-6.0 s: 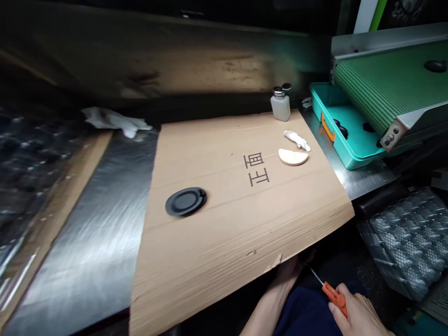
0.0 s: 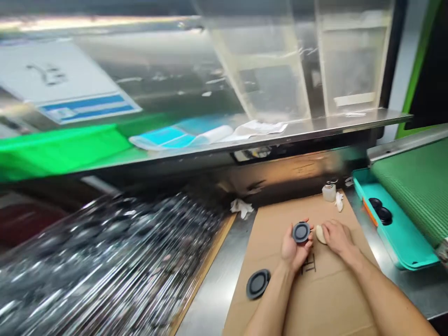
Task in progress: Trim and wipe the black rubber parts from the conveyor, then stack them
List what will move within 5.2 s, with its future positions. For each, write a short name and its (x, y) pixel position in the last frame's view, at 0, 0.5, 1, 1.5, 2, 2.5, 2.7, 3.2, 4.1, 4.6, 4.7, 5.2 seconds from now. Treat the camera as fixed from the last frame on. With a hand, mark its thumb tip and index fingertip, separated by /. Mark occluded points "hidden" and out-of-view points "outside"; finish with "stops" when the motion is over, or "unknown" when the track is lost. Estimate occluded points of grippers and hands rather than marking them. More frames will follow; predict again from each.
black oval rubber part: (301, 232) (295, 226) stops
small white cloth: (339, 201) (339, 201) (338, 197) (338, 181) (336, 180) (332, 188) (332, 190) (330, 185) (327, 176) (304, 231) (307, 231) (311, 227)
cream half-round sponge: (321, 234) (301, 233) stops
right hand: (323, 226)/(322, 231) (323, 224)/(323, 229) (333, 204)/(338, 197) (336, 184)/(337, 182) (329, 176)/(332, 173) (326, 187)/(332, 193) (324, 189)/(330, 193) unknown

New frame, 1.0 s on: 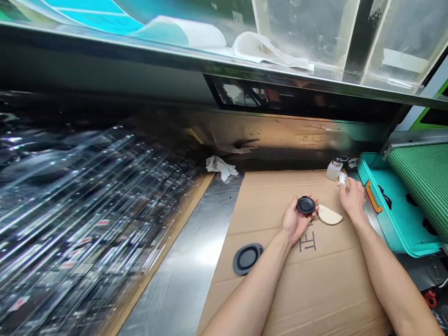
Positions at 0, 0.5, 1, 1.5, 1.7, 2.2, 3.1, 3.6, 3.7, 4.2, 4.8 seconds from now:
small white cloth: (342, 179) (348, 163) (348, 161) (345, 169) (344, 171) (342, 165) (339, 155) (304, 208) (308, 208) (312, 205) (307, 206)
right hand: (340, 185)/(344, 180) (349, 166)/(348, 163) (347, 156)/(348, 153) (344, 166)/(346, 174) (343, 169)/(344, 174) unknown

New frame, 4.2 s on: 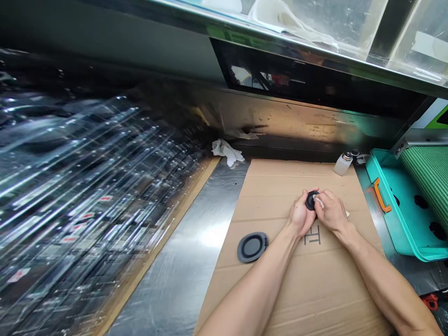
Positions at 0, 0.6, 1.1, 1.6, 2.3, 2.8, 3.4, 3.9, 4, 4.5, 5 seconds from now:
black oval rubber part: (312, 200) (313, 202) (313, 200) (314, 203) (311, 201) (314, 204) (306, 198) (314, 203) (312, 205) (316, 213) (316, 210)
small white cloth: (318, 201) (314, 202) (312, 205) (323, 200) (338, 193) (318, 201) (344, 190) (324, 192) (321, 197) (324, 205) (330, 201)
left hand: (306, 191)/(316, 190) (308, 192)/(319, 192) (308, 192)/(318, 192) (308, 192)/(319, 192) (302, 192)/(314, 190) (310, 193)/(319, 193) (296, 191)/(309, 187) (303, 187)/(319, 194) (304, 186)/(320, 198) (315, 189)/(322, 213) (309, 187)/(323, 209)
right hand: (315, 204)/(311, 206) (315, 205)/(311, 208) (314, 206)/(310, 208) (316, 205)/(311, 207) (337, 191)/(334, 190) (318, 202)/(314, 200) (343, 188)/(342, 188) (320, 193)/(320, 193) (317, 196)/(317, 197) (321, 203)/(319, 208) (325, 202)/(321, 204)

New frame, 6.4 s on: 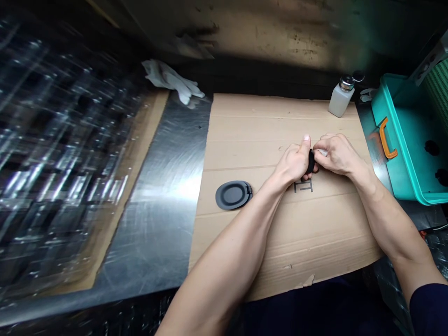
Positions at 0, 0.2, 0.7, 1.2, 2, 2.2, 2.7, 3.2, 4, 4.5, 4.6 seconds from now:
black oval rubber part: (310, 161) (310, 164) (310, 162) (305, 157) (296, 146) (294, 144) (307, 144) (309, 147) (312, 151) (308, 148) (305, 152)
small white cloth: (321, 152) (321, 155) (322, 153) (316, 144) (343, 153) (349, 156) (364, 161) stops
cream half-round sponge: hidden hidden hidden hidden (328, 159) (329, 156) (303, 152) (340, 137) (330, 147) (320, 140) (311, 149)
left hand: (312, 134)/(317, 167) (311, 134)/(318, 166) (313, 134)/(316, 164) (300, 127)/(316, 155) (282, 127)/(308, 142) (280, 123)/(303, 136) (296, 136)/(317, 135) (300, 140)/(313, 134) (305, 140)/(319, 139) (301, 139)/(316, 132) (302, 140)/(317, 133)
right hand: (318, 154)/(317, 162) (318, 155)/(318, 163) (318, 154)/(318, 163) (314, 141)/(313, 146) (322, 163)/(326, 148) (323, 159)/(326, 145) (303, 156)/(303, 144) (329, 141)/(338, 124) (325, 149)/(321, 142) (313, 147)/(317, 140) (314, 147)/(317, 141)

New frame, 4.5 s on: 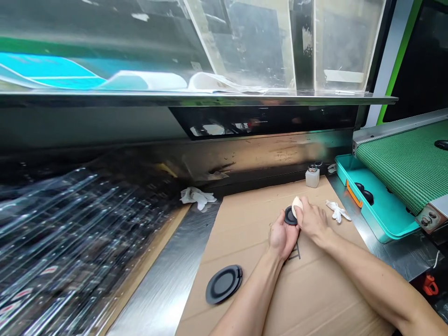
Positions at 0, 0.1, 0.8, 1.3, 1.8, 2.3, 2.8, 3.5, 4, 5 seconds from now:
black oval rubber part: (291, 216) (288, 219) (289, 217) (295, 216) (289, 218) (281, 216) (284, 217) (290, 214) (272, 225) (230, 284)
cream half-round sponge: (297, 206) (291, 216) (298, 204) (288, 221) (309, 203) (300, 230) (304, 239) stops
left hand: (284, 210)/(295, 201) (285, 211)/(296, 202) (280, 212)/(290, 202) (283, 212)/(294, 203) (278, 212)/(290, 205) (293, 215)/(272, 197) (298, 218)/(268, 195) (285, 209)/(296, 205) (261, 217)/(275, 213) (239, 274)/(229, 270)
right hand: (294, 213)/(297, 207) (295, 213)/(297, 207) (296, 211)/(301, 204) (293, 214)/(297, 202) (309, 202)/(312, 195) (302, 220)/(305, 228) (303, 219)/(309, 228) (289, 225)/(281, 223) (305, 208)/(301, 208) (324, 200)/(323, 200)

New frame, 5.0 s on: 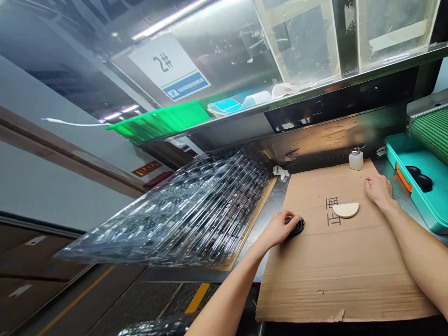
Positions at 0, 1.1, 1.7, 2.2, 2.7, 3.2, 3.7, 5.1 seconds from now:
cream half-round sponge: (346, 209) (346, 209) (346, 209) (346, 209) (341, 201) (329, 187) (336, 190) (337, 188)
black oval rubber part: hidden hidden hidden (362, 174) (319, 188) (325, 189) (327, 189) (333, 193)
left hand: (299, 220)/(294, 217) (402, 155)/(396, 159) unknown
right hand: (368, 181)/(366, 182) (359, 186)/(357, 184) unknown

